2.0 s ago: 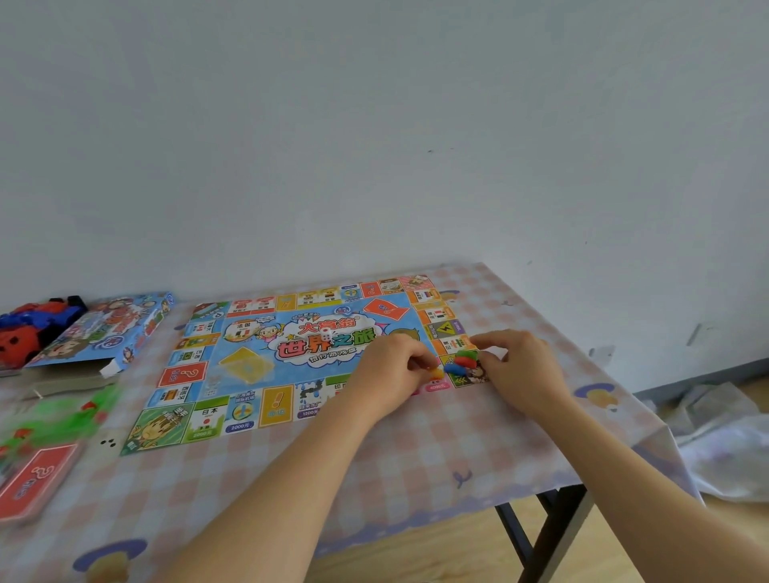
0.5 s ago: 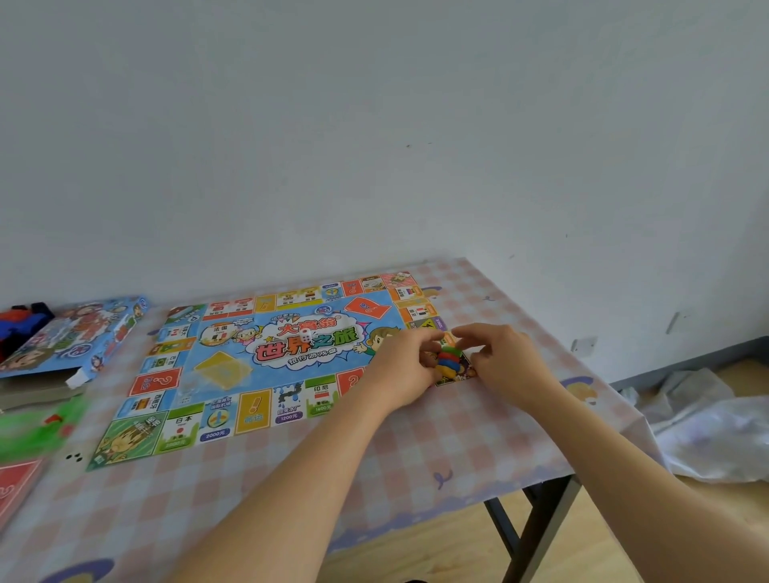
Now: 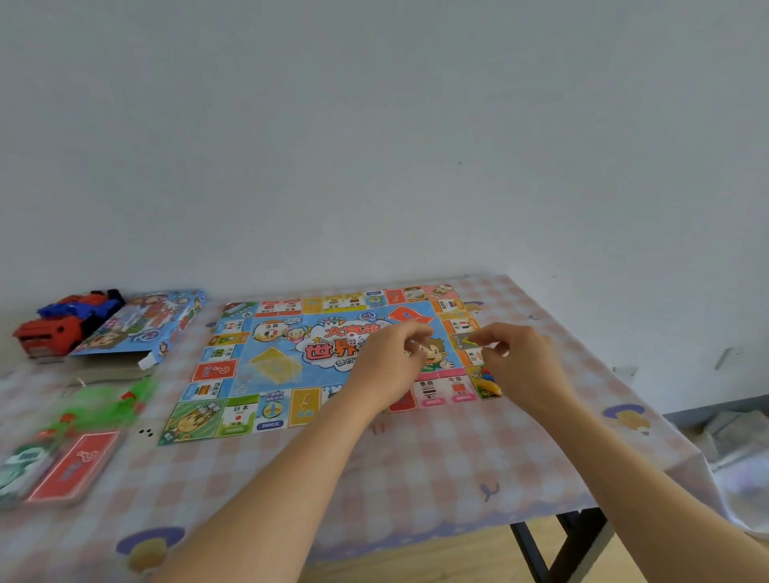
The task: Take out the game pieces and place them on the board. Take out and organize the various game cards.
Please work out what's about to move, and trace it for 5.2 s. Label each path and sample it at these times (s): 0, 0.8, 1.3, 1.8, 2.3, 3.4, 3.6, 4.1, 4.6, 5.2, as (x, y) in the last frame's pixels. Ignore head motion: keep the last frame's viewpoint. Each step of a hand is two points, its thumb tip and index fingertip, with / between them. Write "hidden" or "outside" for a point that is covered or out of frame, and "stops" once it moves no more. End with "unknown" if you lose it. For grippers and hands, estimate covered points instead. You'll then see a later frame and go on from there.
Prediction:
clear plastic tray of game pieces and cards: (75, 438) (75, 438) (108, 433) (126, 433) (181, 390) (192, 406) stops
small clear plastic bag: (260, 371) (260, 371) (260, 371) (260, 371) hidden (179, 350) (152, 342) (122, 312) stops
stack of red question-mark cards: (76, 466) (68, 469) (63, 470) (101, 459) (178, 406) (212, 416) stops
left hand: (423, 347)/(434, 325) (163, 359)/(178, 343) (38, 414)/(43, 386) (45, 401)/(50, 381) (131, 368)/(119, 348) (162, 327)/(171, 342) (133, 330)/(135, 340) (100, 298)/(104, 292) (90, 316)/(98, 299) (179, 366)/(182, 354)
right hand: (496, 347)/(469, 335) (233, 353)/(214, 356) (99, 417)/(104, 401) (129, 408)/(128, 391) (207, 365)/(196, 353) (183, 338)/(187, 327) (173, 332)/(175, 331) (151, 315)/(152, 308) (149, 304)/(149, 307) (191, 403)/(199, 393)

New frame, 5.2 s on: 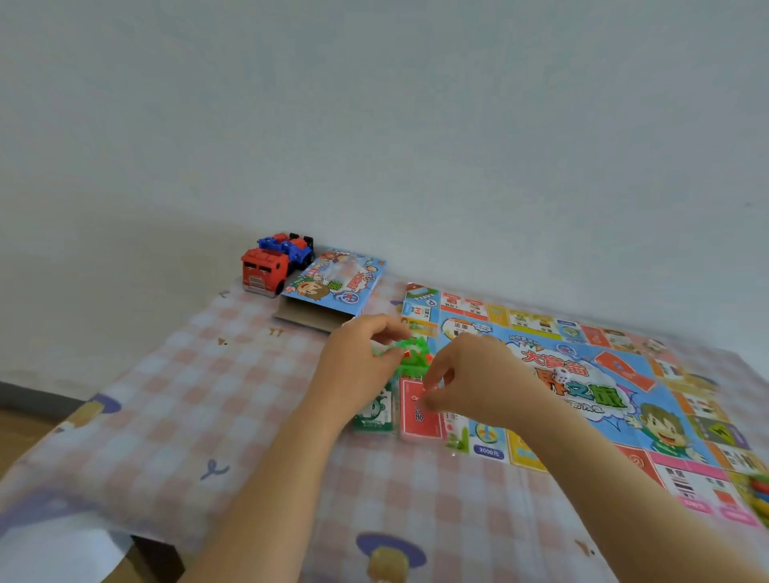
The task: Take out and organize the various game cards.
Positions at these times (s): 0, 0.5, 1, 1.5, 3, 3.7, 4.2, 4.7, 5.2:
stack of red question-mark cards: (419, 410) (419, 410) (425, 413) (433, 419) (442, 412) (440, 410) (437, 400) (435, 401) (448, 367)
left hand: (402, 347)/(413, 337) (388, 357)/(409, 350) (388, 356)/(409, 349) (388, 356)/(409, 352) (387, 355)/(410, 354) (387, 356)/(411, 353) (389, 354)/(410, 353) (388, 356)/(409, 353) (395, 339)/(407, 331)
right hand: (416, 395)/(417, 384) (402, 411)/(422, 379) (418, 396)/(414, 384) (405, 403)/(408, 397) (434, 396)/(410, 385) (418, 398)/(409, 373) (414, 399)/(413, 360) (429, 396)/(419, 367) (460, 363)/(446, 333)

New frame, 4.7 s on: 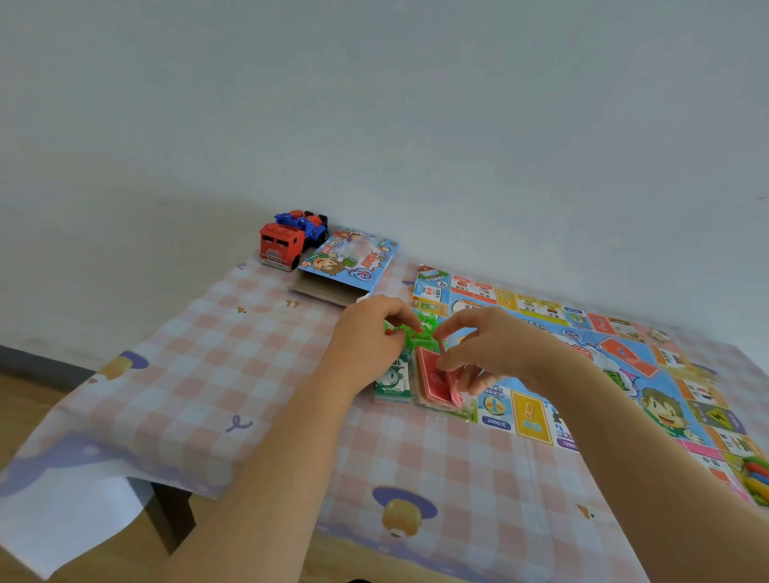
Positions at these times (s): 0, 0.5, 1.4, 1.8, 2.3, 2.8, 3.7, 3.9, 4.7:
stack of red question-mark cards: (445, 374) (460, 342) (543, 334) (443, 302) (399, 315) (389, 313) (440, 325) (465, 342) (575, 400)
red question-mark card: hidden (434, 380) (434, 380) (434, 380) (432, 375) (449, 363) (445, 319) (467, 335) hidden
left hand: (401, 329)/(422, 327) (409, 313)/(421, 305) (524, 303)/(516, 299) (441, 290)/(440, 291) (397, 303)/(407, 301) (396, 307)/(400, 300) (443, 292)/(455, 300) (467, 353)/(479, 322) (558, 372)/(558, 367)
right hand: (440, 367)/(431, 341) (472, 337)/(458, 308) (560, 333)/(555, 327) (495, 360)/(488, 351) (434, 383)/(439, 343) (440, 345)/(447, 333) (454, 305)/(461, 287) (472, 319)/(477, 309) (584, 388)/(586, 386)

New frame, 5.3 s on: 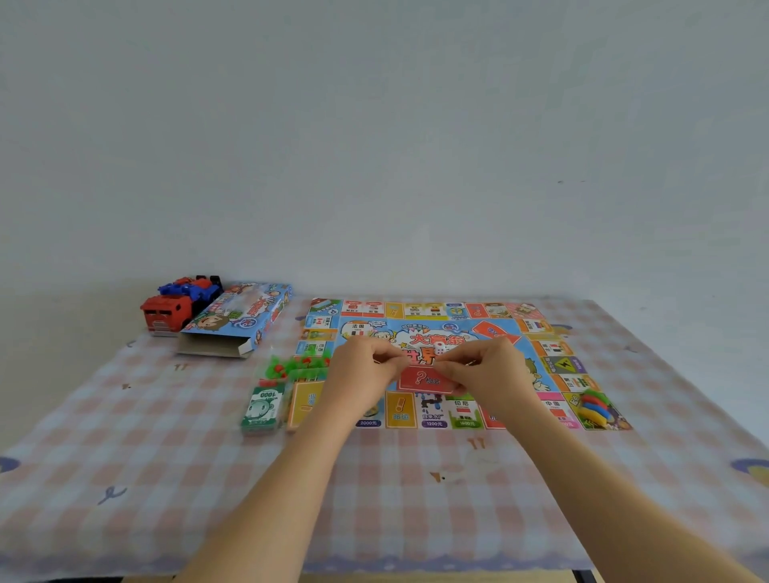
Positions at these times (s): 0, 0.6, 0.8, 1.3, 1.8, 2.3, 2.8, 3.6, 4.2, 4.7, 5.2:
stack of red question-mark cards: (427, 379) (435, 360) (435, 357) (500, 324) (497, 328) stops
left hand: (411, 355)/(407, 353) (414, 348)/(409, 352) (412, 345)/(407, 351) (441, 308)/(439, 307) (454, 320)/(469, 307) (460, 330)/(479, 323) (451, 313)/(458, 292) (294, 354)/(307, 337) (280, 384)/(296, 366) stops
right hand: (436, 361)/(438, 359) (447, 344)/(450, 343) (430, 374)/(441, 326) (499, 342)/(505, 337) (491, 340)/(505, 327) (483, 342)/(504, 328) (482, 309)/(482, 308) (334, 378)/(319, 377) (289, 410)/(312, 390) (310, 388)/(296, 370) (307, 395)/(289, 370)

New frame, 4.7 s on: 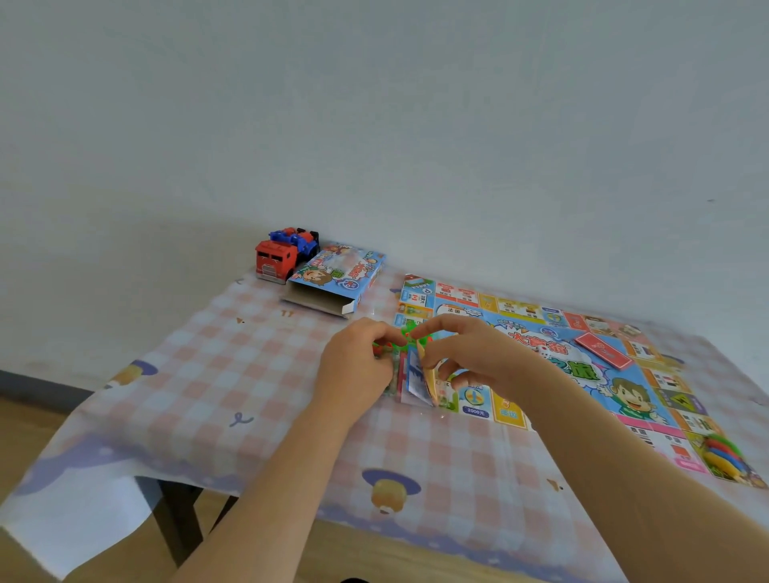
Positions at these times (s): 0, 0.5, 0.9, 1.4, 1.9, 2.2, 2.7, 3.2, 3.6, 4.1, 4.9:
stack of yellow exclamation-mark cards: (429, 375) (428, 374) (430, 375) (430, 374) (431, 376) (430, 376) (427, 378) (421, 375) (422, 376) (416, 375) (433, 336)
left hand: (384, 354)/(406, 342) (383, 355)/(406, 342) (381, 355)/(405, 342) (383, 352)/(405, 342) (382, 353)/(405, 342) (384, 353)/(407, 343) (384, 353)/(405, 343) (385, 354)/(405, 342) (385, 353)/(405, 342) (388, 353)/(405, 341) (391, 318)/(395, 322)
right hand: (425, 363)/(410, 341) (422, 369)/(405, 340) (427, 368)/(408, 346) (429, 366)/(416, 339) (431, 365)/(416, 343) (434, 370)/(414, 347) (434, 369)/(417, 352) (433, 370)/(418, 353) (434, 363)/(412, 357) (403, 371)/(420, 364) (433, 326)/(430, 298)

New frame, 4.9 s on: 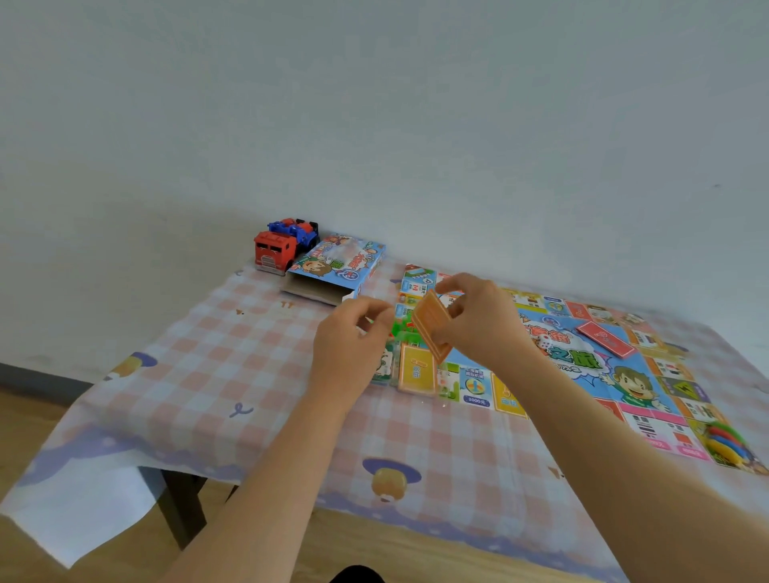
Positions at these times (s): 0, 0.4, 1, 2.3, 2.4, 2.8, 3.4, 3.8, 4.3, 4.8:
clear plastic tray of game pieces and cards: (399, 355) (399, 355) (399, 355) (399, 355) (399, 355) (399, 355) (407, 372) (412, 368) (401, 360) (401, 360)
stack of yellow exclamation-mark cards: (434, 325) (393, 306) (388, 314) (400, 311) (397, 312) (388, 311) stops
yellow exclamation-mark card: (417, 369) (417, 369) (420, 362) (407, 315) (401, 315) (388, 313) stops
yellow exclamation-mark card: hidden hidden hidden (419, 369) (419, 369) (419, 369) (421, 397) (423, 391) (417, 379) (421, 373)
left hand: (392, 308)/(396, 311) (395, 292)/(404, 313) (382, 312)/(386, 310) (380, 295)/(395, 302) (391, 301)/(398, 301) (382, 308)/(387, 304) stops
right hand: (433, 315)/(431, 287) (403, 327)/(391, 308) (424, 346)/(403, 334) (412, 316)/(418, 297) (405, 315)/(413, 298) (420, 366)/(424, 344) (418, 360)/(428, 347) (446, 363)/(439, 341) (433, 343)/(424, 345) (413, 374)/(425, 343)

